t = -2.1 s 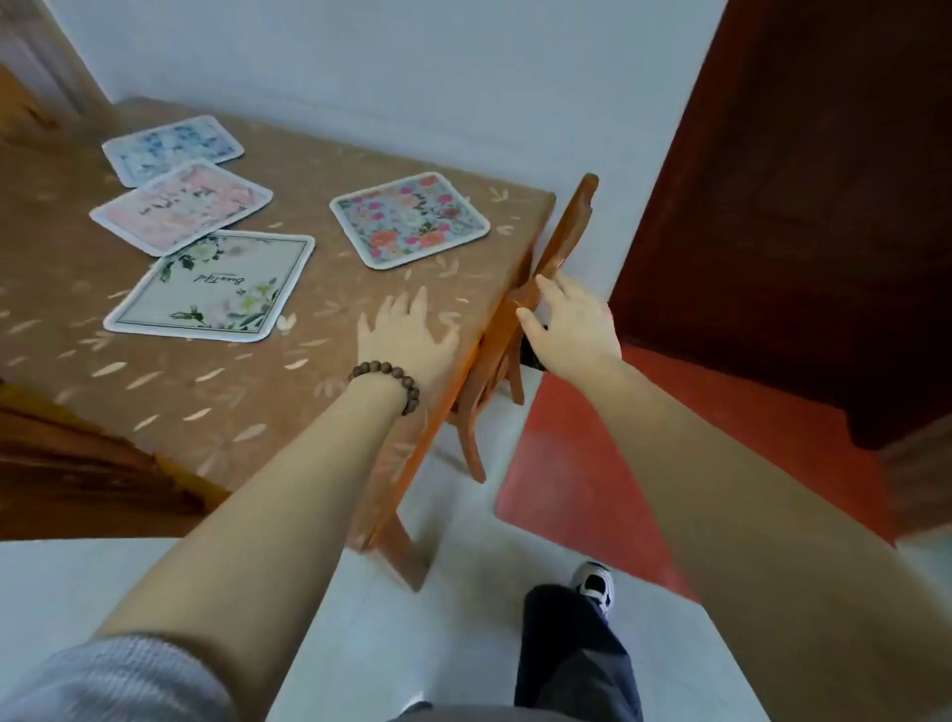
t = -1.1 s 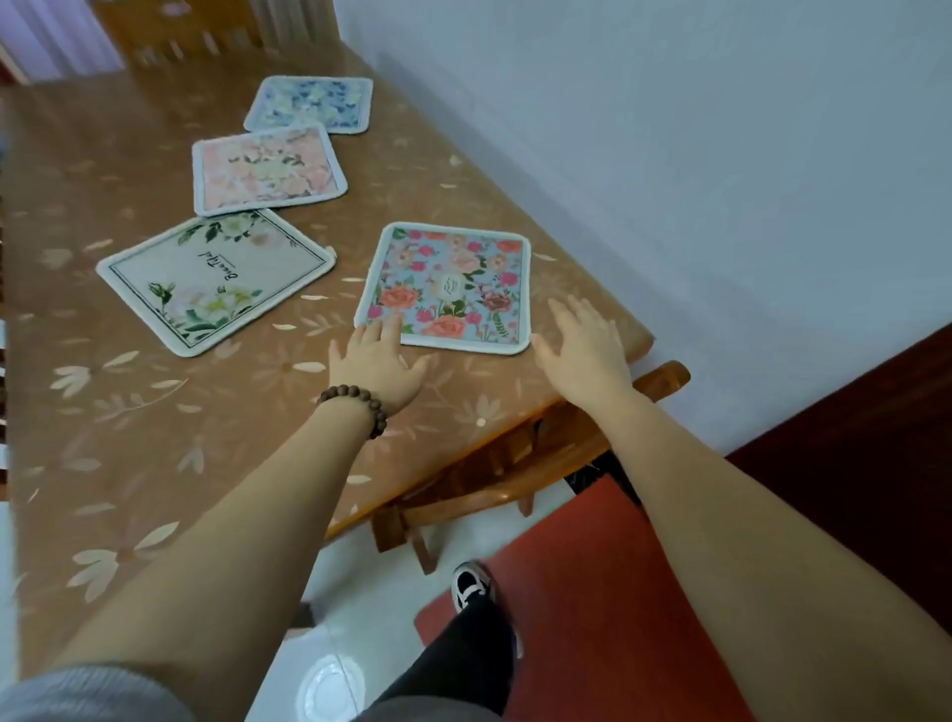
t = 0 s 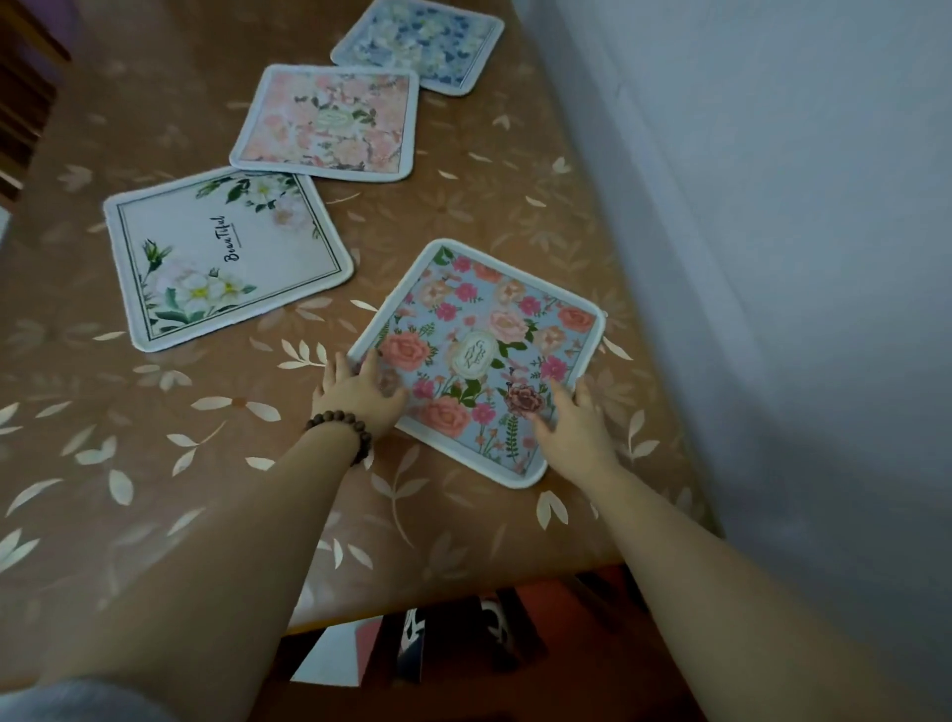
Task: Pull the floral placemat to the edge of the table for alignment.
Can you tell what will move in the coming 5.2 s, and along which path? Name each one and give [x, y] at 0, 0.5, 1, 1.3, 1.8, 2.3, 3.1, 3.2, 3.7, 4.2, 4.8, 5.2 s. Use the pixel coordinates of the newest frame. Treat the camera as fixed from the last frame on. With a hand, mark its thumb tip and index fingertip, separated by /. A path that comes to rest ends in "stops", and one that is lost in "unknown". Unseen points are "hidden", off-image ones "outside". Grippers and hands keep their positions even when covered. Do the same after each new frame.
light blue placemat with red and pink roses: [476, 356] [470, 365] [406, 422] [403, 429] [410, 427] [415, 425] [421, 432] [421, 433] [429, 443] [433, 457] [433, 456] [426, 453]
left hand: [407, 384]/[374, 346] [394, 403]/[365, 373] [329, 488]/[296, 475] [334, 519]/[284, 447] [361, 559]/[315, 467] [380, 561]/[283, 476] [380, 589]/[274, 497] [379, 590]/[272, 503] [380, 613]/[297, 522] [378, 622]/[296, 537] [378, 612]/[294, 536] [396, 565]/[305, 495]
right hand: [532, 409]/[553, 375] [513, 424]/[537, 381] [457, 468]/[476, 419] [435, 535]/[490, 438] [451, 538]/[491, 433] [475, 541]/[523, 425] [483, 567]/[544, 450] [483, 567]/[548, 453] [491, 577]/[560, 464] [504, 586]/[566, 476] [507, 586]/[564, 477] [484, 540]/[544, 449]

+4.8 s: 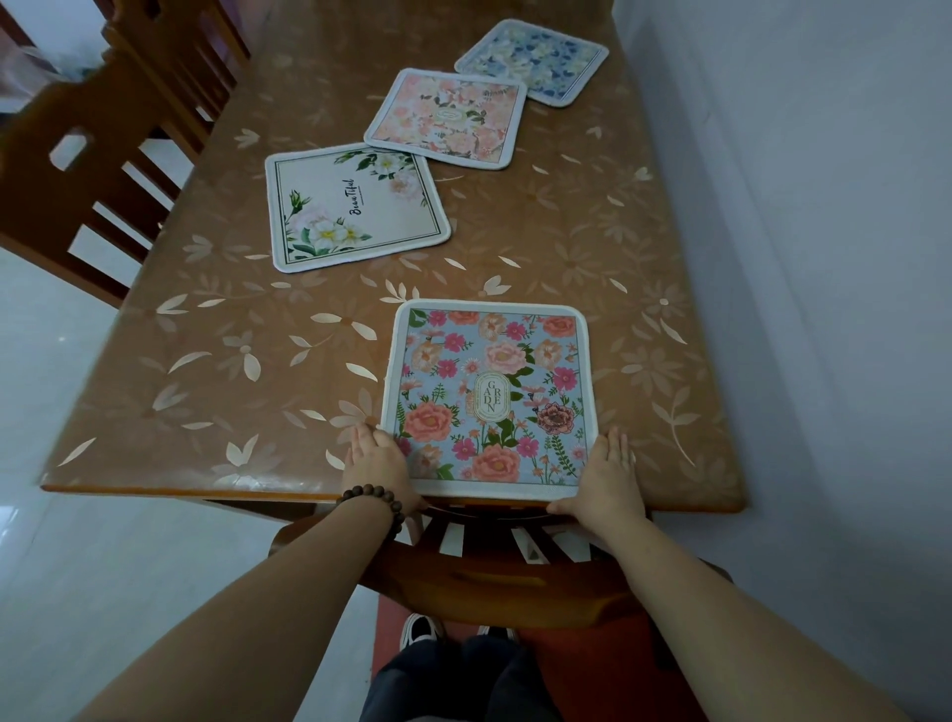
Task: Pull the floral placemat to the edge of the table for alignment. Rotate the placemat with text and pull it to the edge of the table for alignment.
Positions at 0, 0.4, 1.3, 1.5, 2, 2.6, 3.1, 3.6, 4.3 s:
left hand: [433, 501]/[376, 427] [458, 455]/[393, 392] [177, 440]/[101, 403] [61, 437]/outside outside [27, 217]/[22, 159] [110, 135]/[133, 91] [209, 117]/[249, 88] [239, 161]/[287, 135]
right hand: [543, 505]/[607, 425] [533, 452]/[595, 392] [279, 404]/[310, 345] [164, 408]/[198, 350] [20, 354]/[69, 304] [86, 243]/[135, 220] [146, 178]/[192, 168] [197, 168]/[231, 177] [226, 216]/[255, 232]

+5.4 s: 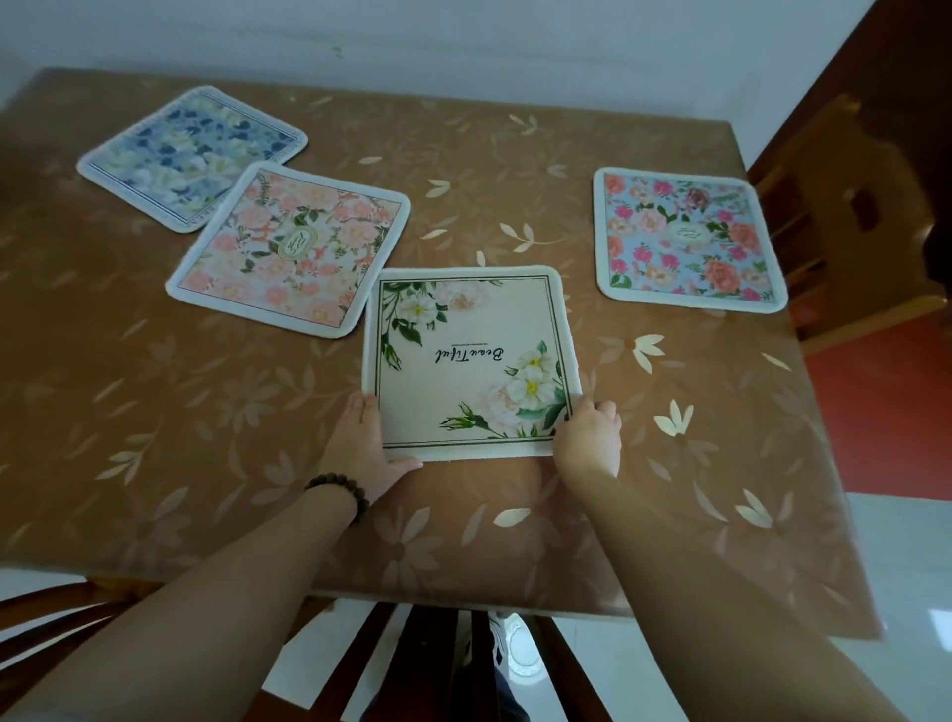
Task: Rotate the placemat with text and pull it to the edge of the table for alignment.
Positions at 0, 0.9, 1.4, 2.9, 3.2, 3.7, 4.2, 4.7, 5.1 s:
white floral placemat with 'Beautiful' text: [469, 359] [530, 357] [522, 358] [479, 381] [477, 386] [463, 416] [459, 430] [456, 457] [458, 462]
left hand: [422, 454]/[366, 388] [513, 452]/[440, 394] [524, 449]/[450, 396] [500, 489]/[397, 434] [445, 456]/[362, 399] [409, 455]/[351, 376] [393, 577]/[341, 460] [368, 599]/[304, 492] [373, 599]/[322, 488]
right hand: [581, 424]/[581, 411] [596, 383]/[625, 346] [609, 346]/[631, 321] [542, 340]/[554, 307] [562, 383]/[575, 355] [529, 510]/[558, 473] [479, 580]/[551, 490] [506, 602]/[589, 516] [508, 606]/[574, 536]

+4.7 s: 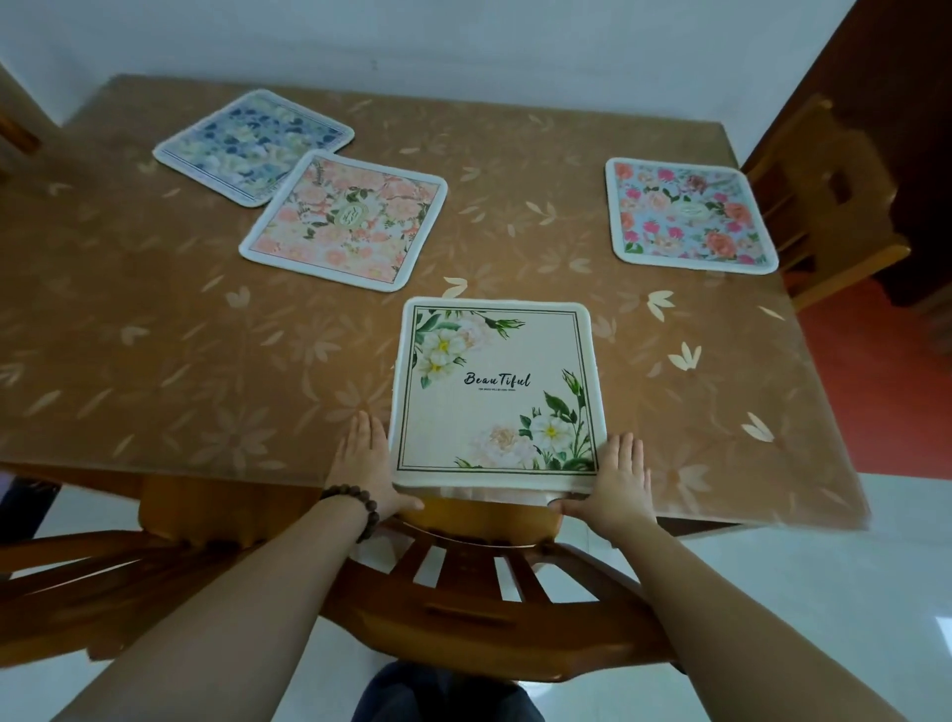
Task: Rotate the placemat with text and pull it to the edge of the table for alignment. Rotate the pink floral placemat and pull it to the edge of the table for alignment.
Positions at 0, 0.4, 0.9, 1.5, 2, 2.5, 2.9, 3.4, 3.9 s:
left hand: [429, 497]/[371, 410] [434, 496]/[386, 407] [431, 498]/[386, 412] [378, 410]/[318, 355] [203, 388]/[127, 338] [69, 348]/[27, 293] [116, 317]/[92, 261] [257, 264]/[227, 218] [287, 262]/[259, 220]
right hand: [548, 498]/[617, 429] [550, 504]/[604, 447] [560, 503]/[620, 448] [522, 406]/[565, 354] [379, 370]/[419, 316] [216, 366]/[270, 328] [220, 350]/[281, 324] [334, 286]/[381, 257] [347, 266]/[400, 253]

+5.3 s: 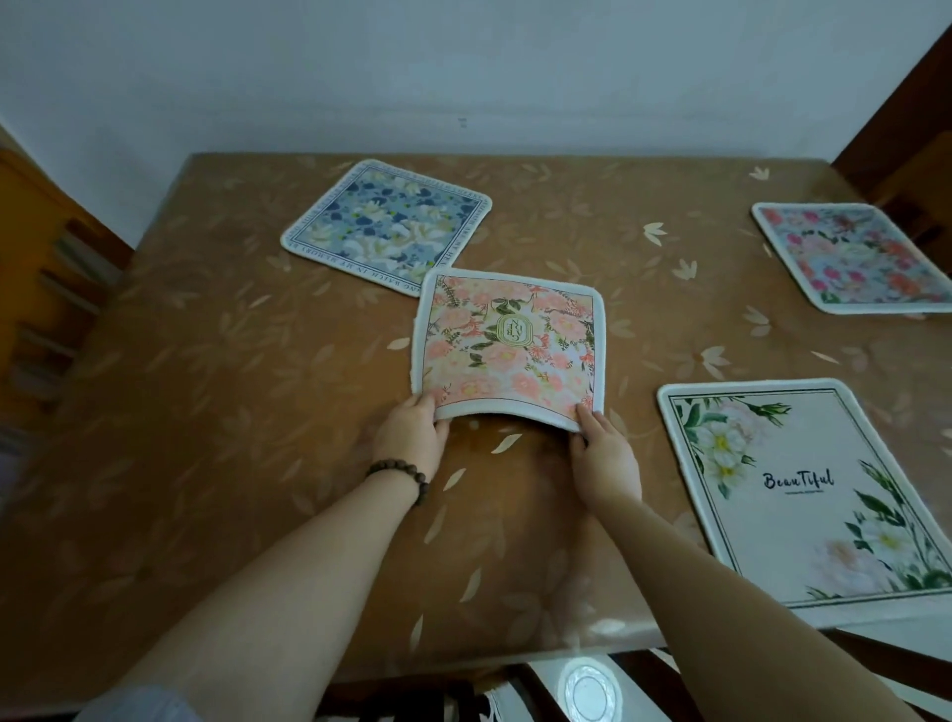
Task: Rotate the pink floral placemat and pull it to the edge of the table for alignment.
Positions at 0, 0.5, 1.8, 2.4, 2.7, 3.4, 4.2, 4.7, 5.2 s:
pink floral placemat: [512, 336] [453, 382] [395, 496] [390, 453] [393, 446] [399, 444] [399, 457] [393, 456] [387, 480]
left hand: [444, 408]/[433, 382] [364, 472]/[371, 440] [332, 634]/[261, 539] [329, 544]/[225, 504] [396, 568]/[298, 530] [350, 503]/[286, 449] [396, 603]/[298, 556] [343, 543]/[256, 503] [331, 549]/[256, 477]
right hand: [578, 430]/[581, 401] [528, 476]/[528, 447] [404, 620]/[485, 530] [423, 501]/[482, 420] [437, 460]/[473, 393] [442, 535]/[478, 490] [459, 430]/[477, 389] [474, 476]/[501, 426] [457, 614]/[502, 528]

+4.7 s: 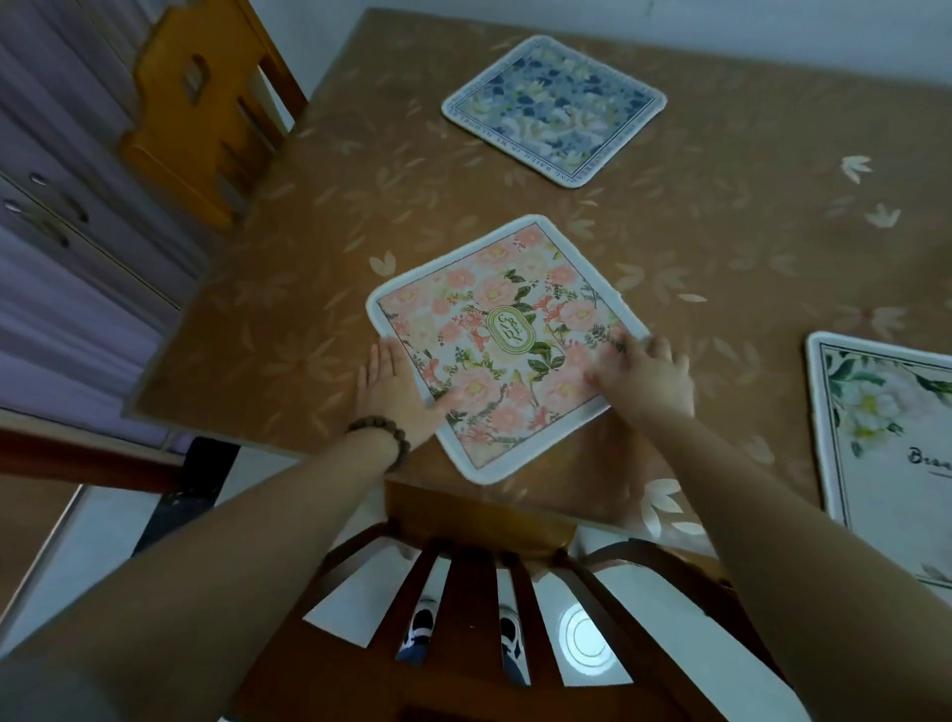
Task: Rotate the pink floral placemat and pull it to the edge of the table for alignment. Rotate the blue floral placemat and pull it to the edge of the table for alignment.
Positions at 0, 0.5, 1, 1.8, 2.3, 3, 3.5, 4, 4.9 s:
pink floral placemat: [510, 333] [504, 350] [512, 354] [514, 383] stops
left hand: [461, 387]/[392, 335] [452, 387]/[397, 312] [443, 473]/[396, 364] [425, 488]/[387, 402] [429, 484]/[388, 396] [328, 404]/[270, 345] [45, 383]/outside outside [260, 44]/outside
right hand: [591, 364]/[626, 328] [551, 473]/[608, 416] [542, 489]/[607, 427] [572, 515]/[608, 477] [567, 512]/[609, 468] [487, 417]/[528, 363] [197, 359]/[251, 322] [86, 257]/[158, 233] [315, 105]/[363, 106]

